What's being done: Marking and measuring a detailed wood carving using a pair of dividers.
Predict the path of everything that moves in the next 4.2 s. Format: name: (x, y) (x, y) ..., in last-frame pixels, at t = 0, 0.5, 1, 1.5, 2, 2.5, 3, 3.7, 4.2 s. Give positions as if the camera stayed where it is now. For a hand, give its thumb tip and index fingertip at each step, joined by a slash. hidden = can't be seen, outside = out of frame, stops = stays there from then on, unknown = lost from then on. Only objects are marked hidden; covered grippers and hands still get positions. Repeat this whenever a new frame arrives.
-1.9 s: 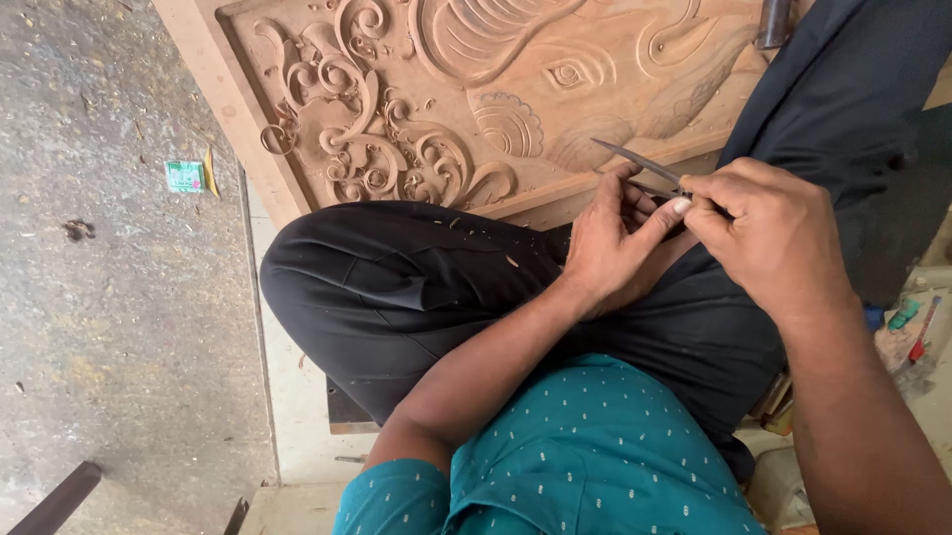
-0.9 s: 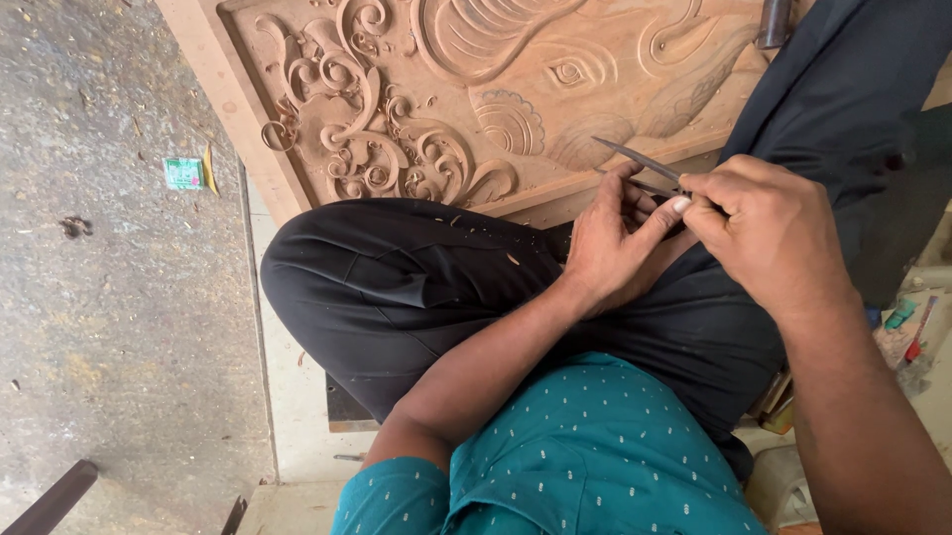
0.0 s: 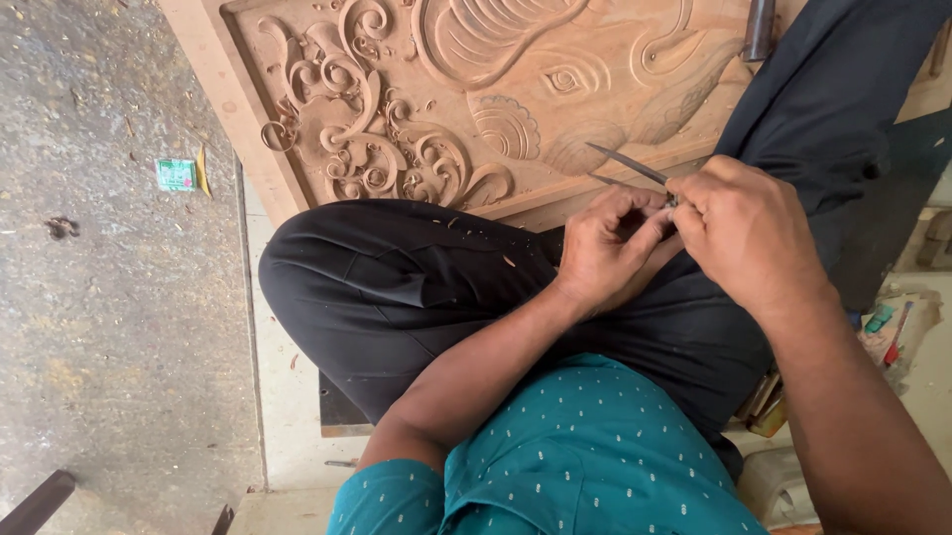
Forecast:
metal dividers: (657, 187) (659, 185) (662, 187) (657, 188) (614, 198) (616, 196) (647, 205) stops
left hand: (674, 222)/(661, 207) (666, 218)/(663, 206) (662, 223)/(672, 198) (580, 147)/(582, 99) unknown
right hand: (678, 200)/(675, 184) (679, 198)/(678, 185) (690, 197)/(678, 184) (672, 198)/(675, 190) (623, 221)/(621, 206) (623, 211)/(620, 194) (656, 215)/(656, 195) (668, 226)/(674, 207) (664, 227)/(668, 207)

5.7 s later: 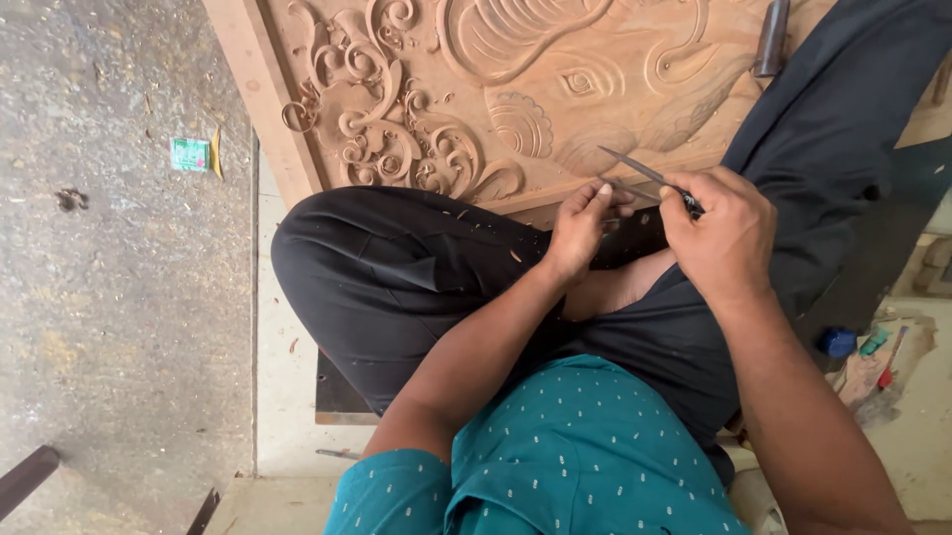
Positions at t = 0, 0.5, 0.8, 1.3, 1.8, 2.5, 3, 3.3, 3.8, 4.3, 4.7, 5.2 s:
metal dividers: (660, 190) (643, 188) (630, 191) (657, 187) (661, 188) (645, 188) (654, 187) (659, 192) (629, 199) (619, 209) (628, 199) (648, 189)
left hand: (607, 187)/(622, 184) (607, 189)/(623, 190) (609, 191)/(625, 193) (607, 195)/(620, 187) (607, 196)/(620, 187) (605, 197)/(616, 190) (603, 199)/(614, 190) (603, 199)/(613, 189) (606, 206)/(614, 190) (600, 205)/(611, 192) (604, 207)/(614, 191) (605, 212)/(615, 194)
right hand: (668, 188)/(672, 180) (651, 190)/(647, 178) (642, 201)/(634, 187) (663, 179)/(665, 175) (667, 179)/(667, 170) (667, 178)/(665, 167) (685, 167)/(685, 153) (687, 167)/(689, 155) (656, 200)/(642, 174) (639, 214)/(634, 203) (651, 193)/(643, 181) (672, 170)/(673, 163)

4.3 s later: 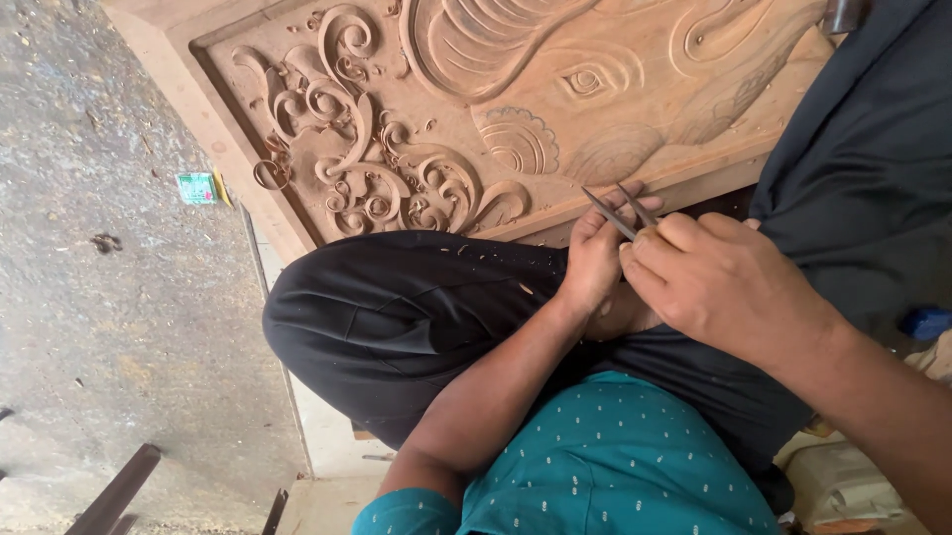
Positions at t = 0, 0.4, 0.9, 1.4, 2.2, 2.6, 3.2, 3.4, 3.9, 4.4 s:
metal dividers: (640, 230) (651, 217) (677, 204) (699, 208) (718, 228) (719, 234) (721, 242) (722, 243) (711, 221) (710, 211)
left hand: (625, 207)/(640, 185) (629, 210)/(643, 185) (630, 215)/(645, 188) (634, 205)/(647, 185) (634, 199)/(651, 189) (642, 203)/(651, 189) stops
right hand: (651, 269)/(645, 255) (668, 239)/(657, 225) (697, 210)/(697, 202) (723, 212)/(720, 206) (746, 229)/(743, 210) (751, 235)/(742, 214) (750, 244)/(741, 217) (751, 242)/(743, 217) (738, 224)/(739, 211) (737, 218)/(735, 202)

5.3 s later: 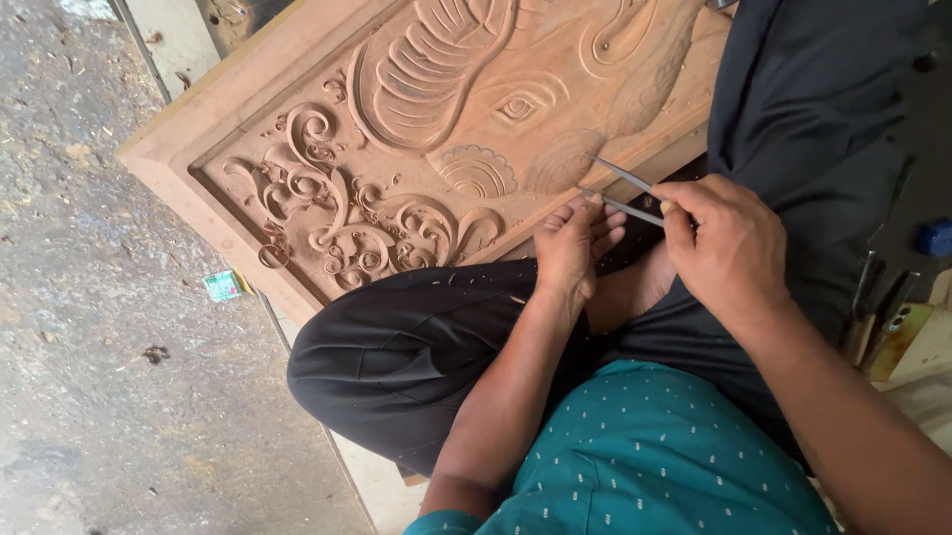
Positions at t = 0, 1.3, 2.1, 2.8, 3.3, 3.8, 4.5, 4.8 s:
metal dividers: (657, 208) (656, 212) (619, 210) (613, 211) stops
left hand: (591, 198)/(599, 201) (590, 199)/(596, 206) (655, 255)/(638, 246) (648, 247)/(639, 248) (643, 237)/(641, 236) stops
right hand: (666, 205)/(660, 189) (681, 213)/(672, 189) (632, 207)/(622, 189) (622, 204)/(613, 189) stops

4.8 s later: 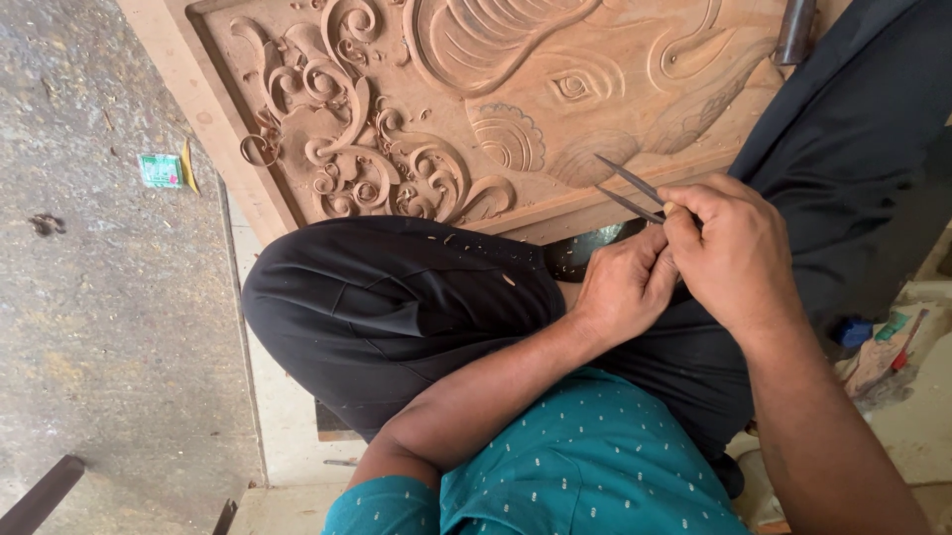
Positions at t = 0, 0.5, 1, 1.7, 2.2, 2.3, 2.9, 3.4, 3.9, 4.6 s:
left hand: (679, 248)/(677, 245) (645, 241)/(646, 205) (645, 208)/(651, 201) (648, 207)/(653, 198) (650, 208)/(654, 197) (650, 208)/(653, 198) (649, 206)/(654, 196) (648, 206)/(654, 196) (644, 236)/(639, 222) (666, 263)/(662, 250)

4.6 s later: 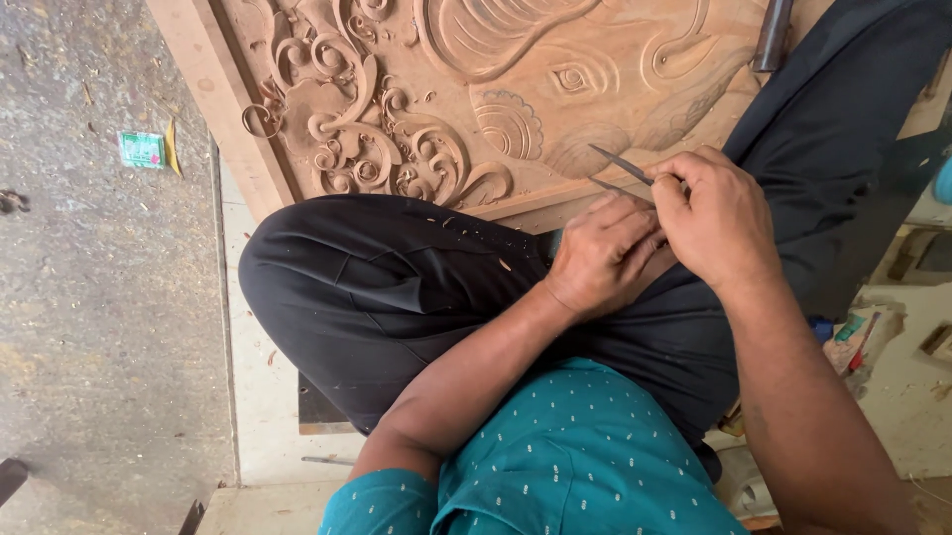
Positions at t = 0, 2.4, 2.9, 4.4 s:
metal dividers: (652, 192) (605, 198) (623, 200) (684, 210)
left hand: (663, 237)/(660, 224) (499, 13)/(472, 34) (560, 272)/(562, 268) (564, 274)/(570, 250)
right hand: (663, 174)/(655, 172) (620, 217)/(616, 209) (637, 212)/(633, 203) (693, 203)/(693, 190)

